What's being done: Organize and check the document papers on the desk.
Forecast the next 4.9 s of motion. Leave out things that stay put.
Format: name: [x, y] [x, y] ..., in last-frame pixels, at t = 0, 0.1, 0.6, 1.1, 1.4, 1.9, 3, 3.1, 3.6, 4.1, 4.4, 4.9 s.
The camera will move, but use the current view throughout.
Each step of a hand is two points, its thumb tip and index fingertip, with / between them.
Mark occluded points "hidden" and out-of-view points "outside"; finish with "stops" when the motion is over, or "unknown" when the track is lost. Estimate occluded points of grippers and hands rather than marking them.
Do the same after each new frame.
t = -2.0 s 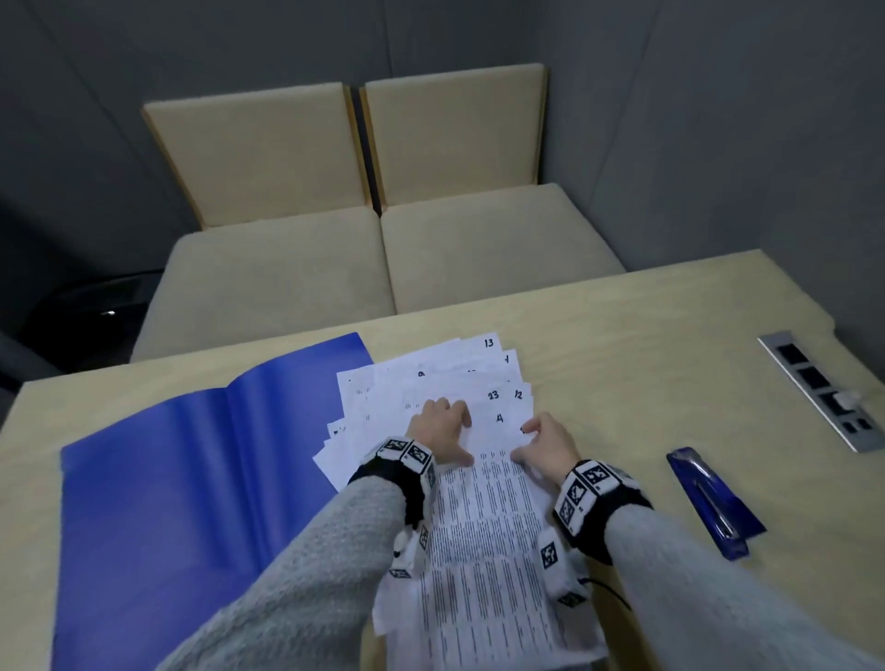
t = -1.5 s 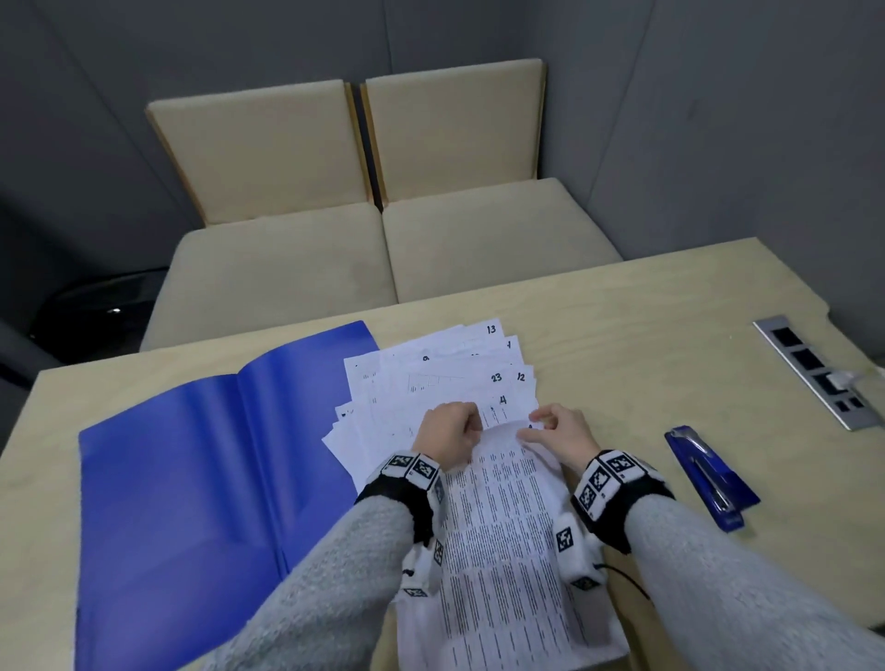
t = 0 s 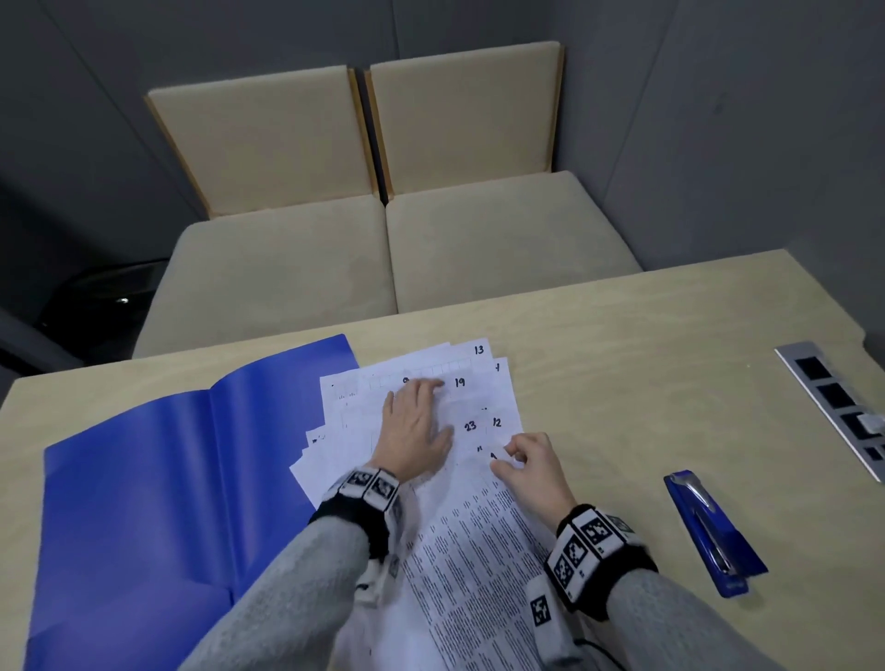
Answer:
stack of numbered printed papers: [422, 443] [421, 445] [421, 431] [421, 441] [419, 441] [419, 444] outside outside outside [417, 425] [414, 430] [416, 433]
printed sheet numbered 1: [477, 581] [473, 575] [477, 554] [463, 570] [455, 574] [460, 577] [440, 544] [431, 520] [446, 501] [474, 562] [477, 564] [482, 561]
printed sheet numbered 2: hidden hidden hidden hidden hidden [431, 409] [348, 341] [360, 365] [407, 467] hidden hidden hidden
left hand: [448, 428]/[442, 384] [452, 417]/[440, 358] [439, 431]/[464, 408] [440, 428]/[432, 411] [430, 383]/[420, 402] [429, 383]/[424, 385] [297, 162]/[312, 166] [368, 225]/[378, 235] [448, 386]/[432, 375] [435, 440]/[428, 423] [462, 403]/[466, 386] [467, 401]/[469, 405]
right hand: [492, 464]/[503, 459] [492, 464]/[503, 462] [480, 451]/[492, 449] [468, 476]/[478, 483] [468, 477]/[476, 483] [476, 470]/[482, 474] [499, 410]/[511, 411] [491, 378]/[507, 389] [474, 354]/[477, 345] [501, 480]/[498, 462] [506, 481]/[508, 478] [501, 477]/[505, 476]

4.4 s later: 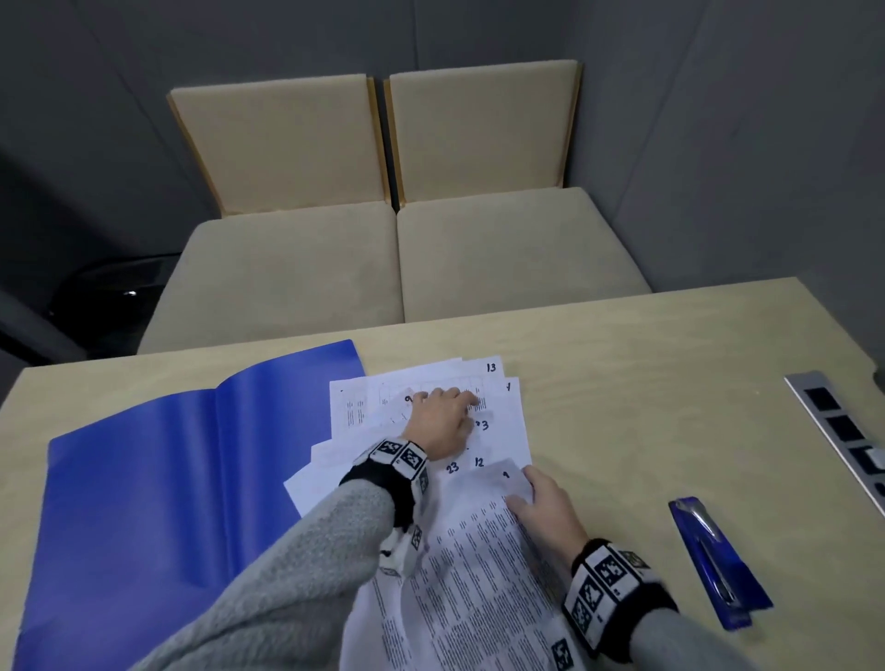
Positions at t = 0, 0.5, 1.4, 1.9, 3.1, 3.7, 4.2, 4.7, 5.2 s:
stack of numbered printed papers: [422, 443] [424, 446] [393, 473] [393, 473] [425, 426] [429, 428] [432, 422] [427, 431] [422, 416]
printed sheet numbered 1: [477, 581] [483, 578] [485, 586] [433, 503] [444, 534] [446, 529] [439, 536] [437, 547] [437, 531]
printed sheet numbered 3: hidden [458, 445] [380, 284] [386, 375] hidden hidden hidden hidden hidden
left hand: [469, 416]/[473, 399] [475, 414]/[476, 419] [324, 128]/[330, 141] [440, 317]/[441, 317] [427, 432]/[440, 427] [427, 434]/[430, 432] [402, 452]/[411, 442] [406, 444]/[412, 442] [424, 446]/[418, 429]
right hand: [510, 498]/[512, 494] [505, 493]/[509, 492] [508, 487]/[500, 479] [461, 379]/[461, 374] [512, 418]/[512, 414] [450, 423]/[446, 419] [490, 408]/[494, 401] [507, 412]/[525, 388] [460, 410]/[451, 409]

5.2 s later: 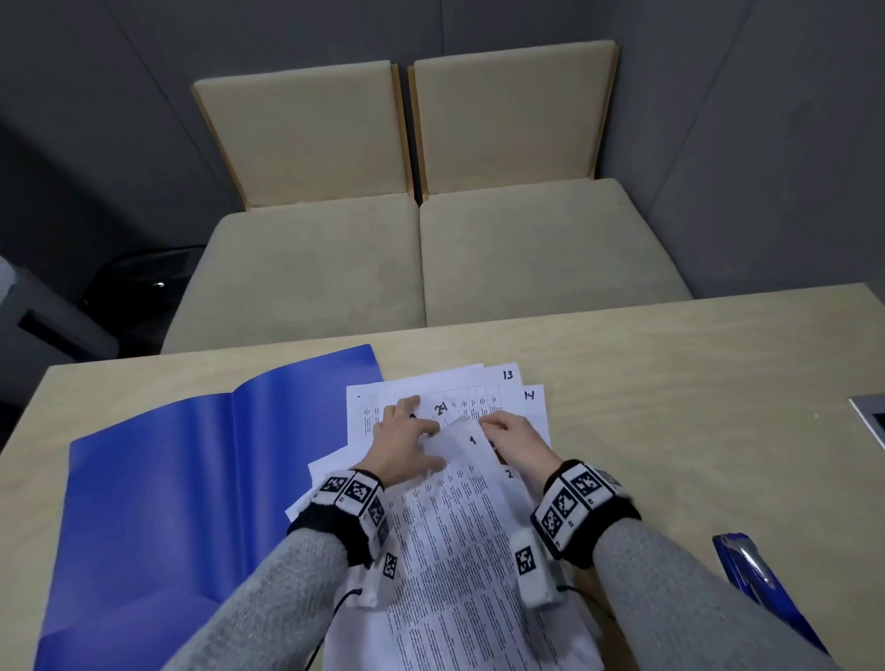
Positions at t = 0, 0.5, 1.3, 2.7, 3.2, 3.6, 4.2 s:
stack of numbered printed papers: [442, 429] [446, 455] [447, 469] [448, 479] [444, 459] [444, 460] [433, 476]
printed sheet numbered 1: [456, 553] [455, 591] [470, 617] [472, 645] [477, 622] [470, 632] [476, 657]
left hand: [445, 462]/[438, 442] [425, 486]/[428, 486] [408, 512]/[417, 508] [427, 529]/[426, 523] [448, 498]/[434, 489] [454, 511]/[426, 500] [466, 553]/[466, 542]
right hand: [483, 425]/[474, 422] [489, 445]/[483, 455] [515, 466]/[502, 454] [521, 484]/[522, 489] [529, 479]/[521, 467] [531, 482]/[533, 464] [534, 501]/[520, 506]

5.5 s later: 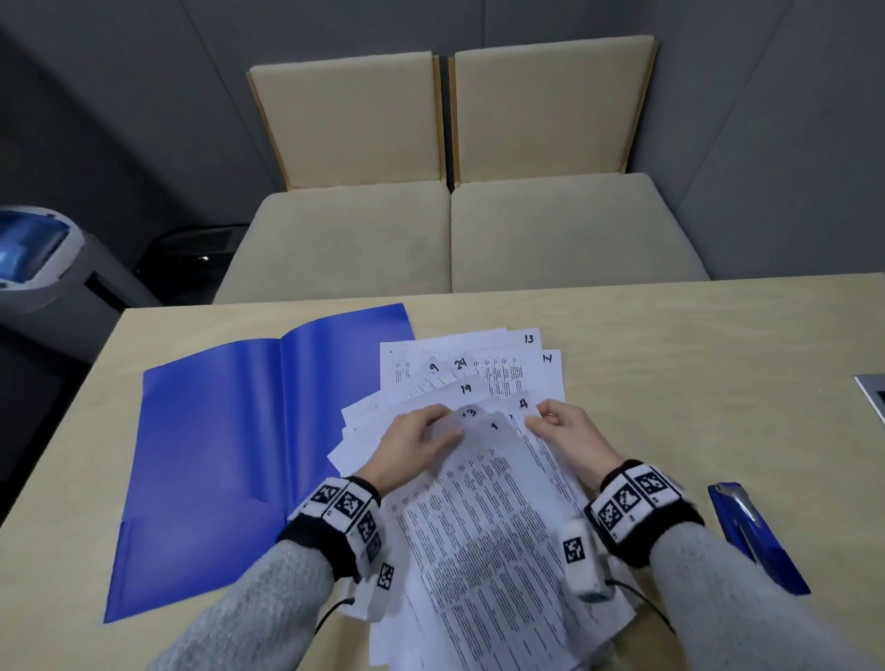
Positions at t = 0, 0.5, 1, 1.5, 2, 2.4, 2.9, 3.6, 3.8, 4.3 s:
stack of numbered printed papers: [456, 394] [458, 393] [460, 412] [463, 404] [435, 418] [407, 422] [407, 422] [459, 411] [460, 412] [463, 417]
printed sheet numbered 1: [484, 546] [484, 553] [489, 570] [489, 556] [496, 555] [511, 549] [485, 551] [486, 566] stops
printed sheet numbered 5: hidden hidden [539, 479] [543, 471] [545, 389] [543, 355] hidden hidden hidden hidden
left hand: [462, 426]/[457, 437] [469, 418]/[461, 427] [452, 483]/[473, 478] [459, 478]/[466, 459] [455, 448]/[466, 447] [476, 445]/[491, 440] [478, 443]/[476, 439] [471, 433]/[466, 409] [472, 449]/[481, 442] [479, 448]/[482, 413]
right hand: [523, 419]/[528, 420] [518, 421]/[515, 426] [556, 431]/[550, 423] [531, 440]/[542, 444] [626, 328]/[629, 337] [657, 299]/[661, 302] [530, 424]/[516, 436] [520, 475]/[525, 476] [524, 474]/[523, 467] [517, 472]/[517, 463]

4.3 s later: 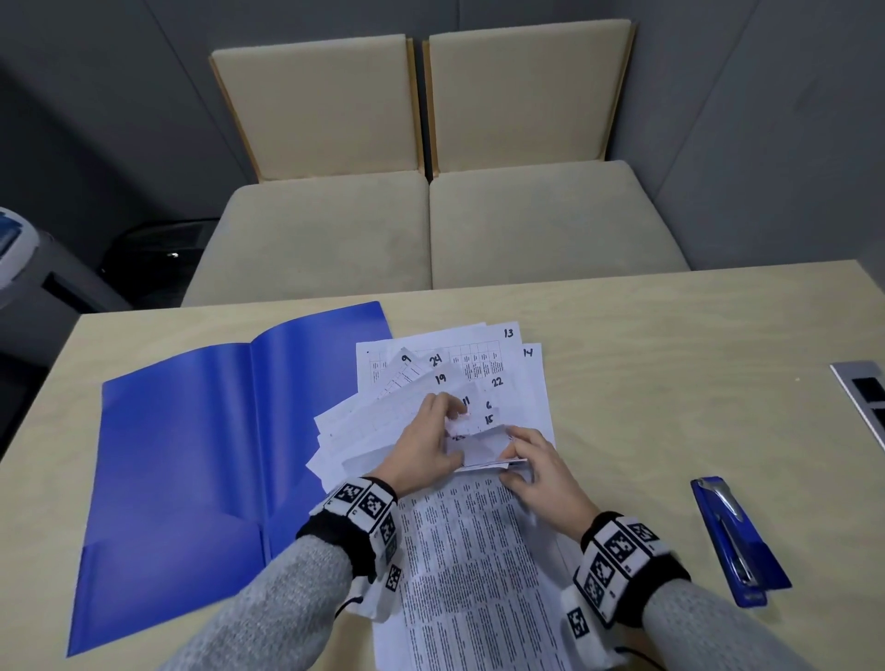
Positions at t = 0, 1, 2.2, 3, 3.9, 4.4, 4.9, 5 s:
stack of numbered printed papers: [442, 422] [445, 411] [434, 441] [434, 441] [440, 420] [440, 426] [443, 431] [441, 434]
printed sheet numbered 1: [467, 574] [464, 556] [458, 572] [437, 492] [476, 561] [480, 568] [476, 576] [475, 578]
printed sheet numbered 6: hidden hidden [453, 336] [414, 360] hidden hidden hidden hidden
left hand: [461, 453]/[463, 415] [491, 399]/[489, 386] [408, 261]/[433, 239] [470, 287]/[481, 298] [431, 414]/[435, 399] [448, 440]/[469, 437] [459, 430]/[452, 438] [458, 433]/[447, 441]
right hand: [500, 476]/[499, 467] [496, 475]/[498, 466] [494, 476]/[496, 477] [483, 381]/[483, 365] [496, 482]/[507, 477] [492, 482]/[499, 473] [500, 488]/[501, 480] [498, 486]/[502, 480]

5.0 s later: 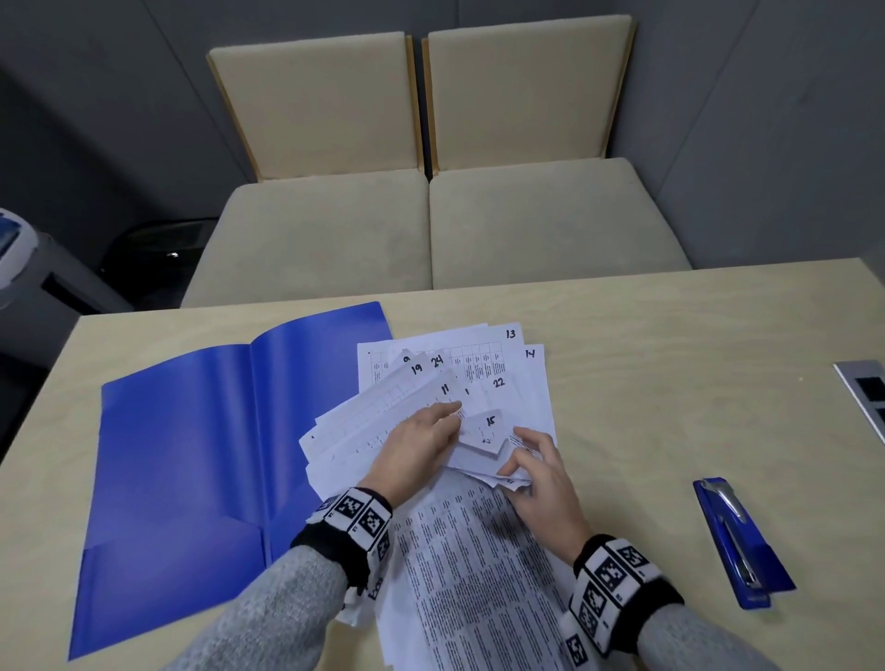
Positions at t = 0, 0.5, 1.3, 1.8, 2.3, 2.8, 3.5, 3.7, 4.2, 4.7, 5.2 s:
printed sheet numbered 1: [477, 581] [477, 570] [467, 577] [462, 565] [460, 562] [457, 565] [458, 562] [456, 571] [458, 578] [461, 582] [461, 574]
left hand: [459, 435]/[448, 443] [434, 400]/[420, 383] [421, 440]/[423, 432] [437, 388]/[426, 416] [412, 394]/[399, 385] [417, 426]/[429, 430] [421, 424]/[417, 414] [414, 424]/[417, 422] [431, 430]/[444, 404] [424, 446]/[429, 445] [427, 431]/[411, 446]
right hand: [500, 488]/[503, 482] [487, 468]/[501, 467] [491, 478]/[496, 476] [461, 467]/[480, 466] [465, 474]/[475, 473] [477, 477]/[480, 478] [476, 483]/[480, 479] [482, 486]/[481, 483] [479, 489]/[471, 476] [475, 487]/[465, 469] [476, 490]/[489, 483]

